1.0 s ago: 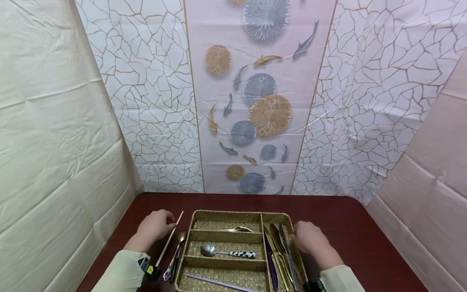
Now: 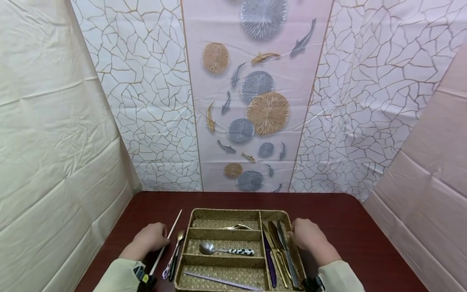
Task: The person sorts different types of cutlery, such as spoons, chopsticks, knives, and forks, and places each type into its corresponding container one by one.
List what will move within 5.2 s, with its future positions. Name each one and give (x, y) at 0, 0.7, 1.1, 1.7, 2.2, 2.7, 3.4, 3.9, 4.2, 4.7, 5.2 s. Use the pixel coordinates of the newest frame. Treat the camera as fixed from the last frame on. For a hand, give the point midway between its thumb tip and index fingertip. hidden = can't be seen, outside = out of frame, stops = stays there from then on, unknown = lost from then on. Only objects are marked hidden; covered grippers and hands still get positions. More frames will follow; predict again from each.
white chopstick: (167, 240) (170, 232) (178, 222) (199, 217) (221, 234) (230, 258) (226, 271) (224, 275) (224, 277) (224, 282) (224, 283)
left hand: (172, 240) (174, 231) (184, 221) (205, 219) (222, 239) (229, 259) (221, 269) (220, 272) (220, 274) (219, 277) (219, 279)

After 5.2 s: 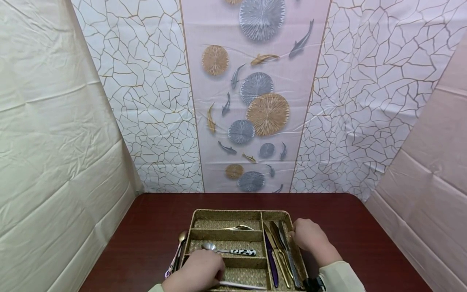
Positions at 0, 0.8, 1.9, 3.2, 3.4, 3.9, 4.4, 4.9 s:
gold spoon with patterned handle: (176, 255) (176, 255) (176, 255) (174, 253) (175, 252) (175, 251) (175, 249) (173, 246)
left hand: (220, 279) (221, 280) (202, 231) (181, 252) (181, 251) (182, 252) (183, 247) (180, 244)

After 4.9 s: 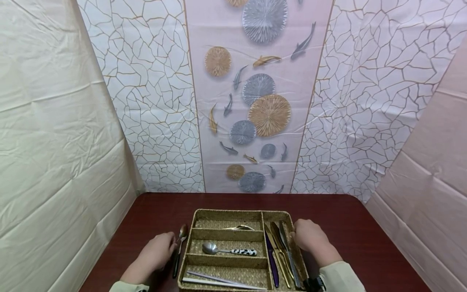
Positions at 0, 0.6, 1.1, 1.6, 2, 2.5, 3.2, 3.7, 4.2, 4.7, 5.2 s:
gold spoon with patterned handle: (177, 244) (177, 237) (190, 231) (215, 239) (218, 242) (222, 251) stops
left hand: (181, 243) (182, 235) (198, 234) (220, 237) (224, 241) (226, 247) (227, 250) (226, 250) (227, 250) (224, 252) (228, 250)

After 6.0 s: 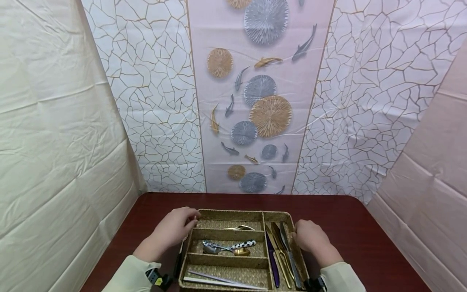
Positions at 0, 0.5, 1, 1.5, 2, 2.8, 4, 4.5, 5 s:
small silver spoon with black handle: (180, 255) (180, 255) (180, 255) (182, 255) (183, 253) (180, 247) (208, 231) (216, 235) (218, 238)
left hand: (205, 220) (189, 234) (184, 246) (184, 250) (184, 250) (180, 246) (212, 229) (216, 234) (217, 236)

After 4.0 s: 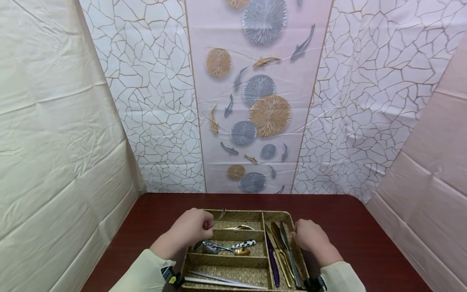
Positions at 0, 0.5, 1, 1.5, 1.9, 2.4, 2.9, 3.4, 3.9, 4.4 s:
small silver spoon with black handle: (208, 230) (215, 234) (217, 238) (219, 244) (220, 248) (221, 251) stops
left hand: (212, 229) (216, 234) (217, 235) (221, 241) (221, 243) (222, 244) (221, 238) (204, 225) stops
right hand: (297, 235) (299, 236) (299, 235) (297, 236) (299, 236) (297, 236) (299, 236) (297, 237) (299, 245) (298, 245)

